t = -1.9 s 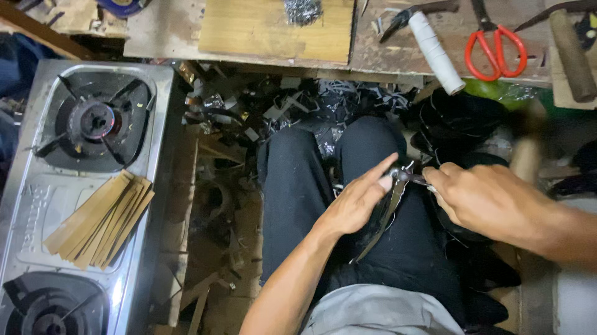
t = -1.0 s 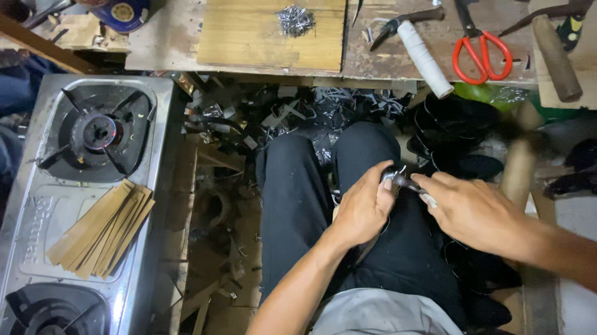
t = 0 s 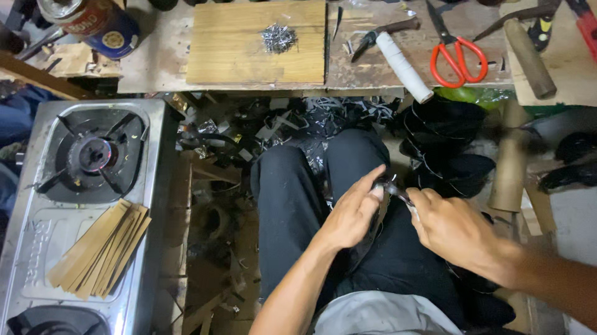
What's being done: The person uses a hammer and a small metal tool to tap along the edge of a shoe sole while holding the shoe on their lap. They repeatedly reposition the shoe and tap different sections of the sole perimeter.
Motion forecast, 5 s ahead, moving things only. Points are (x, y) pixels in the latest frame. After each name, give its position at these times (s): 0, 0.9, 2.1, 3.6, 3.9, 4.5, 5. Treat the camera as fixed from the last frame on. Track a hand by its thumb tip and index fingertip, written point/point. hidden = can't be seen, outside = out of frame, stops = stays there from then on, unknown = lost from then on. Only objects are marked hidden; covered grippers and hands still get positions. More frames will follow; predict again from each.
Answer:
black shoe on a last with tan sole: (373, 228) (369, 239) (366, 228) (352, 220) stops
metal pincers with white-wrapped handles: (408, 202) (398, 210) (393, 215) (392, 274) stops
hammer with white-wrapped handle: (396, 58) (396, 58) (396, 58) (491, 199) (393, 187) (474, 241) (475, 226)
left hand: (379, 192)/(381, 167) (374, 192)/(376, 174) (367, 187)/(371, 178) (314, 156)/(356, 163) stops
right hand: (413, 213)/(411, 190) (402, 219)/(395, 196) (386, 222)/(398, 224) (425, 194)/(431, 180) (399, 210)/(400, 190) (407, 230)/(405, 195) (400, 218)/(400, 206)

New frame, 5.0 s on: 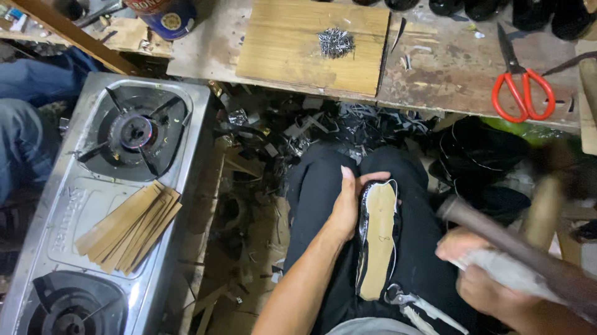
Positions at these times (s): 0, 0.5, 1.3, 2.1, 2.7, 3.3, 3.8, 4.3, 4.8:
black shoe on a last with tan sole: (377, 239) (376, 244) (377, 242) (363, 236) (365, 237) (389, 253) (389, 248) (370, 233) (372, 236)
metal pincers with white-wrapped handles: (418, 307) (418, 307) (418, 307) (418, 307) (450, 300) (431, 280) (427, 259) (437, 112) (379, 58)
hammer with white-wrapped handle: (518, 274) (414, 210) (424, 208) (464, 88) stops
left hand: (344, 169)/(389, 177) (345, 170)/(388, 177) (349, 169)/(389, 177) (360, 196)/(363, 185) (343, 194)/(359, 183) (376, 220)/(384, 202) (388, 210)/(393, 199) (354, 181)/(365, 186) (372, 198)/(369, 186)
right hand: (432, 247)/(433, 234) (413, 222)/(424, 219) (419, 227)/(427, 208) (404, 229)/(404, 214) (456, 265)/(422, 259) (417, 285)/(405, 287) (415, 262)/(425, 278) (419, 117)/(422, 105) (372, 60)/(379, 59)

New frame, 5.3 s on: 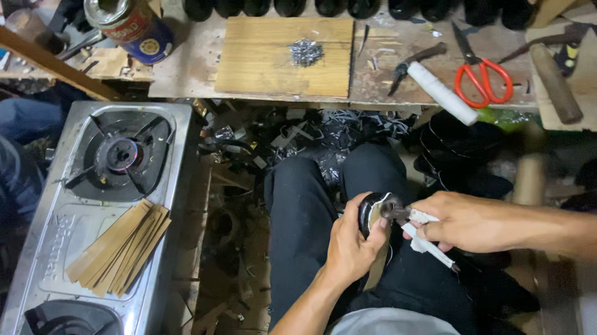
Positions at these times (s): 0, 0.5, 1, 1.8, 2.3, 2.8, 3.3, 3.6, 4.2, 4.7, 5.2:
black shoe on a last with tan sole: (380, 242) (392, 230) (372, 223) (343, 205) (357, 205) (347, 206) (355, 212) (346, 209) (351, 210) (349, 209) (346, 212)
metal pincers with white-wrapped handles: (415, 223) (444, 221) (413, 221) (368, 224) (402, 224) (374, 223) (398, 235) (377, 227) (394, 246) (370, 243) (369, 241)
left hand: (383, 223)/(371, 197) (398, 233)/(384, 200) (380, 221)/(362, 193) (330, 196)/(338, 174) (361, 216)/(351, 184) (336, 200)/(341, 173) (354, 228)/(344, 192) (338, 227)/(339, 186) (349, 231)/(343, 198) (334, 217)/(335, 191) (331, 222)/(331, 194)
right hand: (416, 235)/(413, 241) (445, 228)/(445, 228) (407, 229)/(402, 210) (375, 228)/(364, 195) (407, 229)/(373, 200) (378, 223)/(362, 190) (399, 240)/(380, 228) (389, 228)/(363, 195) (398, 246)/(374, 228) (366, 243)/(355, 209) (371, 243)/(357, 208)

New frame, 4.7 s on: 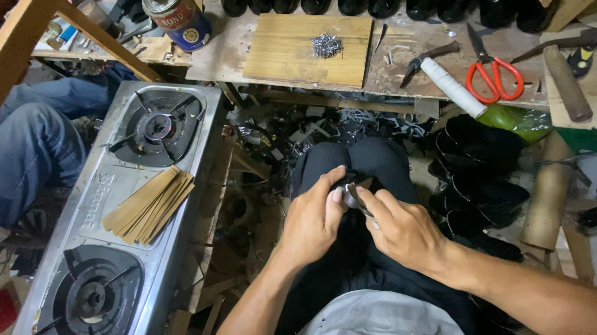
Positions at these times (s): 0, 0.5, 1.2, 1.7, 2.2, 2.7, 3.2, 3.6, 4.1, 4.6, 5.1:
metal pincers with white-wrapped handles: (367, 210) (367, 210) (381, 222) (358, 228) (377, 234) (374, 218) (370, 232) (366, 222) (372, 232) (372, 231) (361, 236)
left hand: (338, 192)/(341, 170) (335, 196)/(337, 172) (347, 219)/(345, 191) (330, 208)/(336, 188) (341, 225)/(342, 186) (344, 224)/(346, 178) (333, 213)/(338, 187) (334, 211)/(339, 182) (336, 209)/(337, 181) (350, 227)/(352, 184) (335, 213)/(338, 190)
right hand: (368, 223)/(359, 189) (373, 224)/(362, 190) (385, 238)/(365, 215) (357, 234)/(354, 210) (375, 245)/(370, 240) (394, 233)/(367, 201) (366, 242)/(357, 216) (381, 238)/(364, 201) (368, 241)/(361, 225) (378, 244)/(370, 211) (363, 245)/(358, 213)

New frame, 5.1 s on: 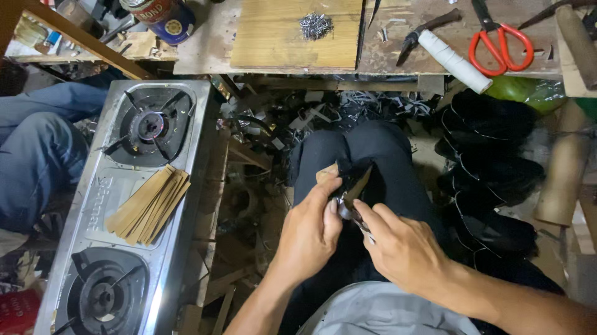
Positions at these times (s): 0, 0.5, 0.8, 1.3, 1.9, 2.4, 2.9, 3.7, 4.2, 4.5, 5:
black shoe on a last with tan sole: (349, 186) (345, 187) (347, 188) (346, 185) (347, 185) (348, 188) (345, 185) (342, 190) (336, 192) (327, 201) (357, 193)
metal pincers with white-wrapped handles: (362, 225) (358, 227) (369, 233) (366, 218) (360, 217) (366, 231) (363, 219) (362, 229) (394, 218) (357, 258) (369, 250)
hammer with white-wrapped handle: (444, 54) (444, 54) (444, 54) (444, 54) (444, 54) (444, 54) (444, 54) (444, 54) (444, 54) (444, 54) (434, 47)
left hand: (333, 205)/(335, 180) (327, 205)/(331, 186) (329, 213)/(331, 189) (325, 204)/(331, 185) (327, 203)/(333, 183) (328, 216)/(330, 192) (321, 202)/(328, 187) (318, 200)/(320, 184) (302, 194)/(310, 185) (292, 188)/(301, 192) (327, 119)/(359, 136)
right hand: (364, 235)/(358, 202) (357, 236)/(350, 208) (363, 239)/(356, 247) (357, 229)/(356, 228) (367, 234)/(357, 204) (363, 239)/(355, 244) (357, 233)/(364, 235) (362, 239)/(360, 232) (361, 229)/(351, 218) (350, 266)/(360, 255) (413, 60)/(429, 28)

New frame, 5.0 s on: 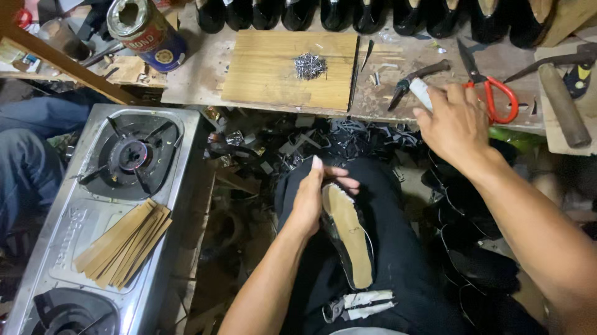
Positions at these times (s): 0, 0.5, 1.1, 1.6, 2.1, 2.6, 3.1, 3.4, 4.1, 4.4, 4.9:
hammer with white-wrapped handle: (424, 94) (545, 198) (388, 208) (440, 195) (393, 191) (395, 197) (423, 192) (407, 193) (405, 225) (493, 233) (437, 95)
left hand: (319, 157)/(350, 174) (346, 150)/(368, 176) (346, 153)/(367, 180) (346, 153)/(368, 178) (338, 146)/(367, 174) (339, 147)/(369, 177) (341, 151)/(369, 172) (340, 151)/(369, 173) (345, 152)/(368, 174) (343, 153)/(367, 175) (345, 146)/(372, 158)
right hand: (404, 104)/(420, 76) (482, 186)/(508, 163) (388, 226)/(390, 212) (415, 203)/(414, 201) (382, 199)/(398, 187) (389, 220)/(392, 206) (417, 193)/(415, 177) (399, 194)/(402, 184) (389, 233)/(399, 228) (470, 248)/(464, 210) (419, 97)/(438, 67)

